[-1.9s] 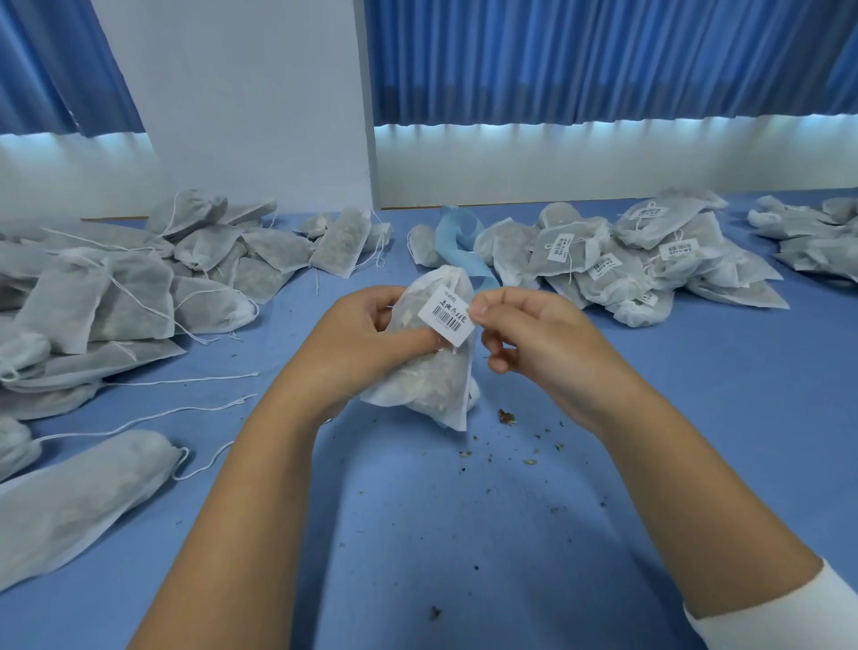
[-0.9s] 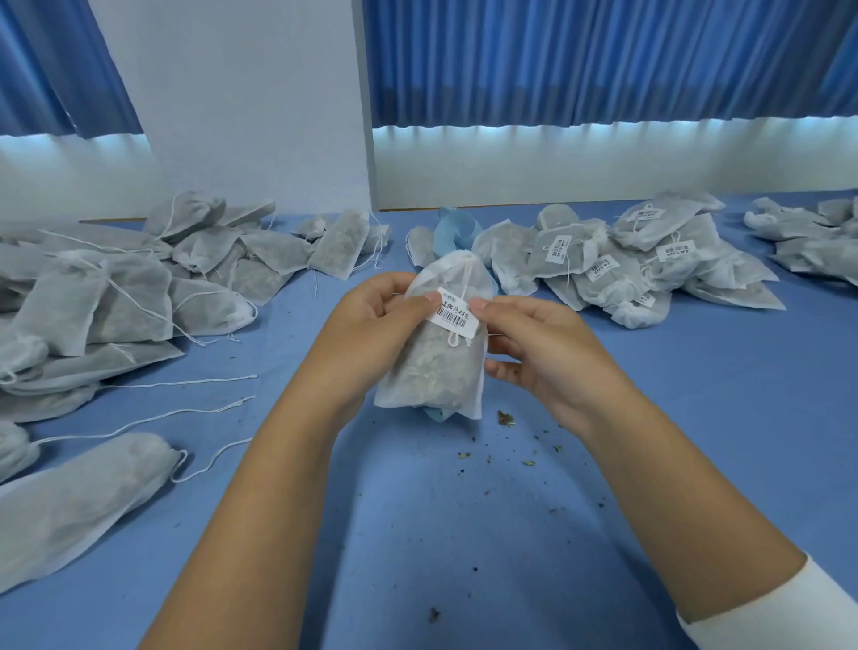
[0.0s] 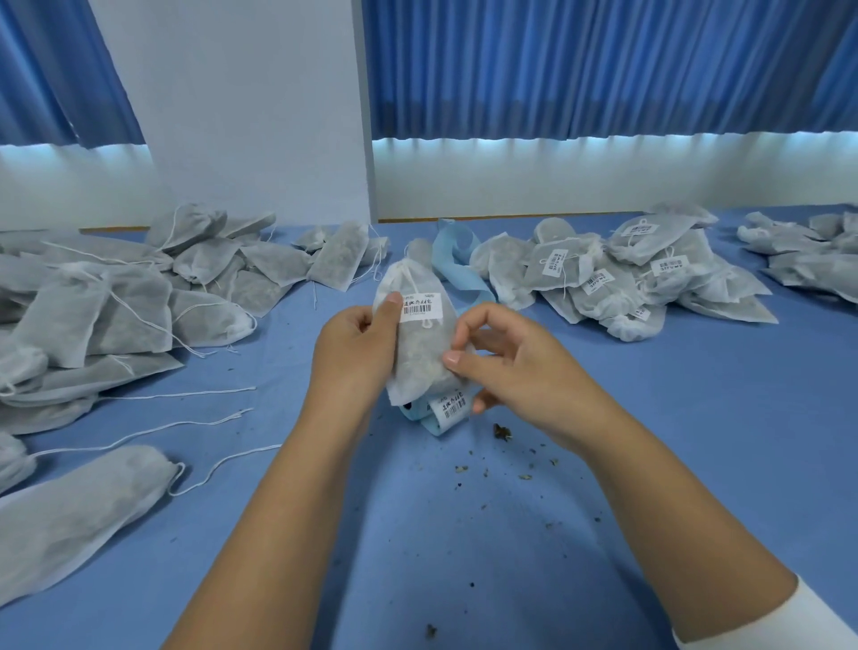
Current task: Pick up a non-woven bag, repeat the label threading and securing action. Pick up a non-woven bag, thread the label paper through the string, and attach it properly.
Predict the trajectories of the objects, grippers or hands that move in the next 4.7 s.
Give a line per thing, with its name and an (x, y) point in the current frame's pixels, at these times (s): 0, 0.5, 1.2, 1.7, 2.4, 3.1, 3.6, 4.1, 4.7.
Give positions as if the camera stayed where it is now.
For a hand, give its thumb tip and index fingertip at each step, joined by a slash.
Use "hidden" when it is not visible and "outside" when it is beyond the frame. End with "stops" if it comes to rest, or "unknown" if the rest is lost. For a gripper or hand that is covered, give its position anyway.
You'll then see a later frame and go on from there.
white non-woven drawstring bag: (420, 335) (586, 233) stops
white non-woven drawstring bag: (209, 320) (209, 320) (209, 320) (210, 319) (328, 321) (381, 324) (341, 399) (351, 385) (358, 419)
left hand: (391, 289)/(397, 336) (378, 305)/(389, 304) (277, 340)/(283, 331) (266, 338)/(263, 319) (323, 325)/(342, 323) (397, 327)/(405, 311) (370, 324)/(402, 322) (380, 284)/(408, 283) (412, 328)/(411, 360)
right hand: (441, 351)/(454, 339) (486, 317)/(474, 272) (269, 325)/(259, 334) (255, 314)/(251, 320) (375, 319)/(370, 321) (411, 317)/(401, 312) (416, 314)/(410, 319) (407, 314)/(403, 318) (414, 301)/(407, 305)

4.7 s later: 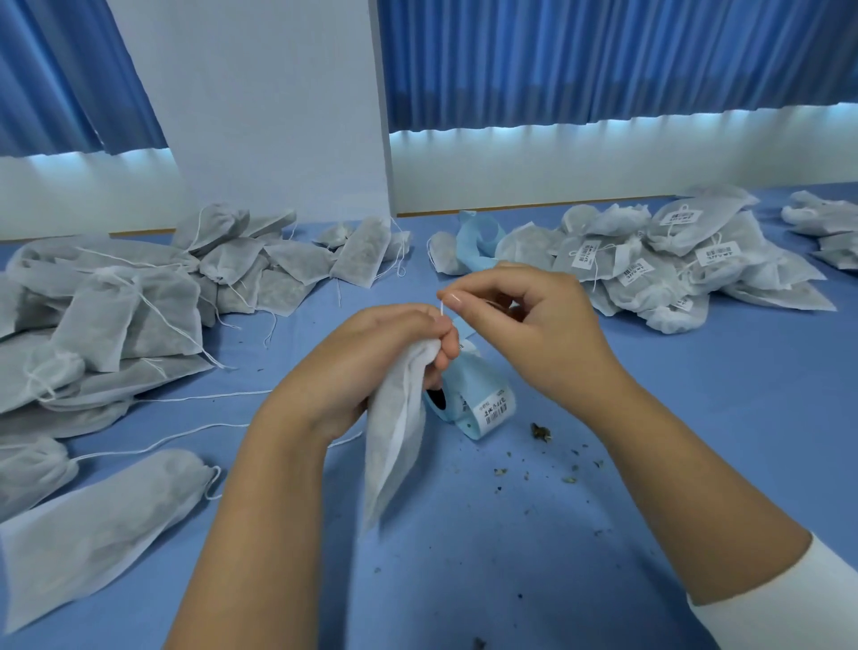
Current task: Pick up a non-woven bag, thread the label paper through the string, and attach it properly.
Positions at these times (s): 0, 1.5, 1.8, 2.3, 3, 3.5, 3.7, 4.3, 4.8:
white non-woven drawstring bag: (395, 422) (411, 407) (410, 409) (405, 409) (415, 400) (416, 407) (425, 407) (410, 415) (406, 431)
left hand: (450, 327)/(451, 361) (446, 312)/(453, 325) (442, 314)/(443, 333) (431, 313)/(435, 330) (451, 309)/(450, 315) (440, 307)/(442, 321) (441, 299)/(455, 323) (438, 330)/(440, 341) (442, 309)/(451, 319)
right hand: (449, 298)/(442, 302) (454, 325)/(462, 301) (450, 324)/(462, 306) (438, 324)/(456, 316) (444, 322)/(475, 301) (442, 314)/(438, 303) (449, 306)/(441, 302) (464, 286)/(458, 290) (484, 277)/(479, 278)

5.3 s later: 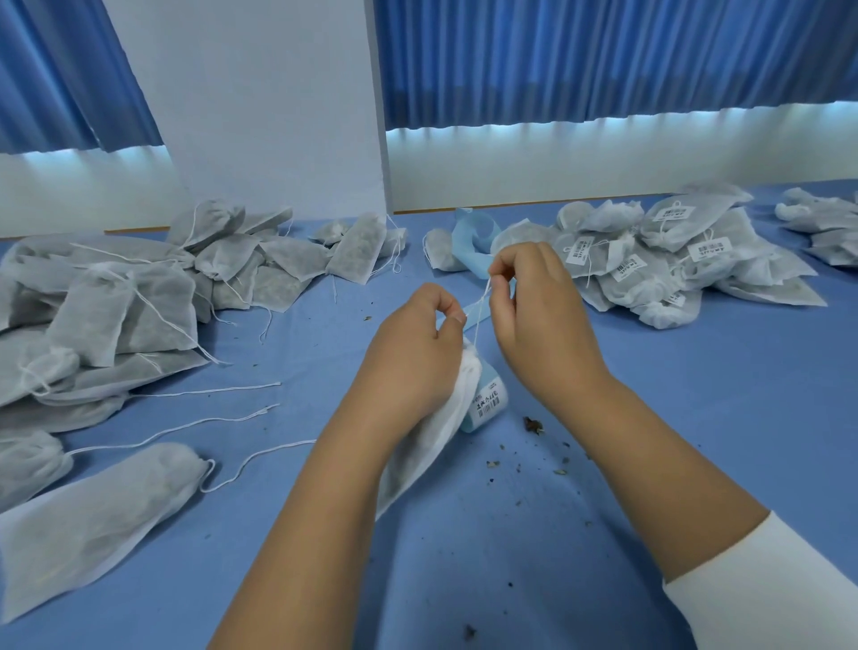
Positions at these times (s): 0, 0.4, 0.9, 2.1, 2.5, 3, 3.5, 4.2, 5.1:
white non-woven drawstring bag: (432, 429) (418, 417) (394, 345) (332, 277) (343, 281) (421, 334) (418, 335) (414, 339) (433, 304)
label roll with blue backing: (483, 398) (483, 398) (483, 398) (454, 379) (453, 385) (454, 393) (453, 392) (449, 387) (451, 420)
white barcode label: hidden hidden hidden hidden hidden (451, 371) (453, 370) (473, 351) (517, 271)
left hand: (452, 306)/(458, 322) (433, 305)/(459, 329) (375, 270)/(385, 294) (289, 254)/(288, 253) (289, 271)/(297, 268) (364, 303)/(376, 317) (361, 308)/(376, 319) (360, 309)/(374, 320) (425, 276)/(411, 275)
right hand: (499, 278)/(494, 273) (509, 264)/(504, 259) (420, 323)/(411, 319) (443, 348)/(443, 328) (431, 348)/(440, 330) (459, 361)/(439, 328) (454, 355)/(442, 342) (480, 337)/(485, 344) (463, 311)/(498, 244)

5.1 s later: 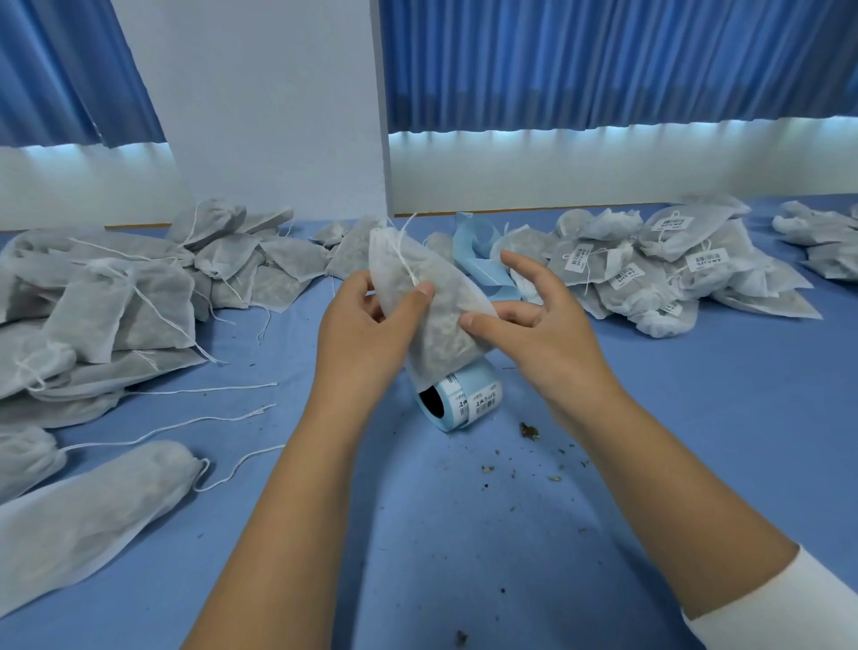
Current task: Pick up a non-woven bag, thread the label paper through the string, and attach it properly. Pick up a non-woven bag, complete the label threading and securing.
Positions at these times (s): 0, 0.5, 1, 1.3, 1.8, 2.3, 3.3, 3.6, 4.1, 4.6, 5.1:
white non-woven drawstring bag: (432, 308) (436, 323) (462, 363) (467, 365) (464, 343) (458, 351) (535, 248) stops
white non-woven drawstring bag: (295, 257) (295, 257) (295, 257) (295, 257) (295, 257) (295, 257) (295, 257) (295, 257) (295, 257) (295, 257) (304, 280)
white barcode label: (516, 277) (491, 263) (473, 308) (474, 309) (462, 298) (454, 304) (539, 244) stops
left hand: (425, 280)/(411, 279) (432, 292)/(426, 289) (481, 337)/(474, 328) (485, 335)/(476, 333) (439, 272)/(453, 313) (438, 279)/(439, 312) (398, 303)/(411, 301) (358, 299)/(371, 297) (304, 334)/(308, 328) (298, 334)/(305, 326) (292, 322)/(311, 289)
right hand: (462, 315)/(498, 250) (512, 266)/(508, 268) (485, 295)/(481, 310) (474, 305)/(488, 311) (470, 284)/(489, 261) (460, 303)/(474, 267) (499, 301)/(481, 285) (402, 280)/(379, 281) (361, 287)/(343, 287) (348, 296)/(347, 305) (339, 268)/(309, 291)

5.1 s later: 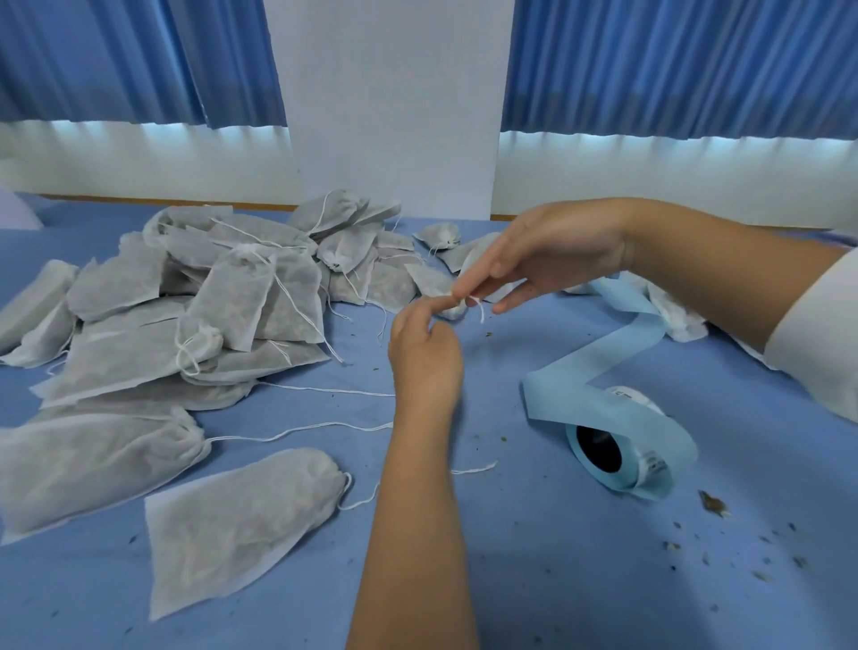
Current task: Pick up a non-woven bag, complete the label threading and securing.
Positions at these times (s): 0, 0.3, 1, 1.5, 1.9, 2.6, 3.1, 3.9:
white non-woven drawstring bag: (433, 284) (472, 338) (517, 405) (555, 413) (548, 462) (566, 449) (561, 449) (568, 457)
left hand: (433, 332)/(458, 299) (469, 318)/(486, 332) (580, 341)/(590, 374) (614, 293)/(669, 297) (690, 418)/(689, 435) (629, 344)/(671, 391) (652, 357)/(659, 371) (668, 370)/(657, 397)
right hand: (496, 280)/(462, 303) (555, 201)/(497, 203) (585, 364)/(565, 337) (641, 357)/(637, 361) (666, 384)/(670, 387) (652, 367)/(676, 340) (667, 371)/(683, 364) (667, 385)/(686, 383)

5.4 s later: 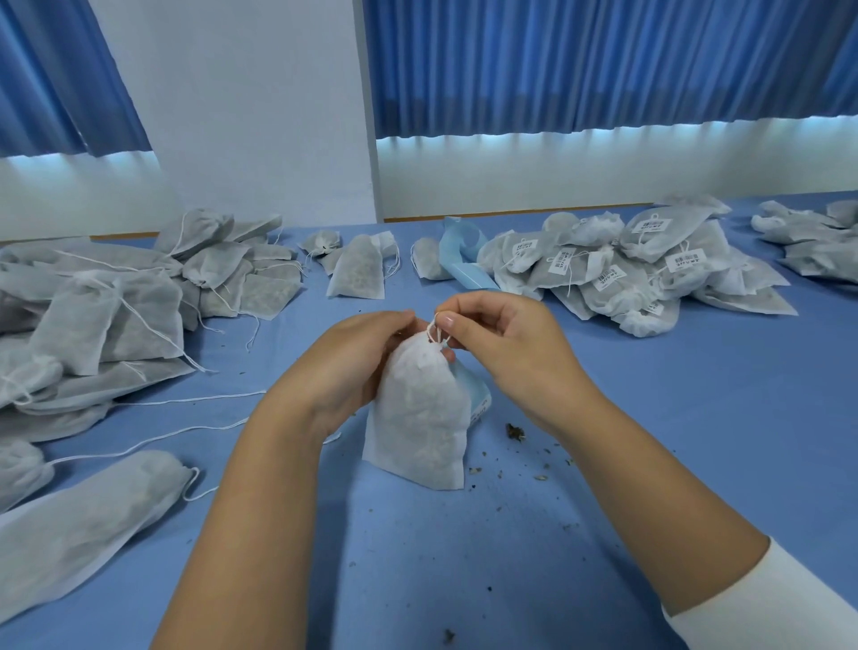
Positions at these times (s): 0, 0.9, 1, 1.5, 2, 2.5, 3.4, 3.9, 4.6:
white non-woven drawstring bag: (420, 411) (425, 446) (430, 447) (418, 417) (392, 360) (411, 339) (409, 320) (409, 337) (406, 338)
label roll with blue backing: (476, 398) (476, 398) (476, 398) (476, 398) (476, 398) (476, 398) (436, 396) stops
left hand: (419, 317)/(457, 338) (456, 312)/(466, 326) (461, 313)/(470, 325) (433, 312)/(461, 310) (386, 285)/(385, 314) (421, 307)/(417, 304) (370, 289)/(379, 297) (372, 308)/(376, 324) (371, 311)/(373, 329)
right hand: (444, 319)/(435, 324) (485, 294)/(480, 297) (490, 294)/(487, 296) (515, 276)/(508, 279) (433, 309)/(427, 307) (421, 338)/(415, 337) (431, 366)/(432, 331) (450, 372)/(446, 365) (454, 363)/(446, 357)

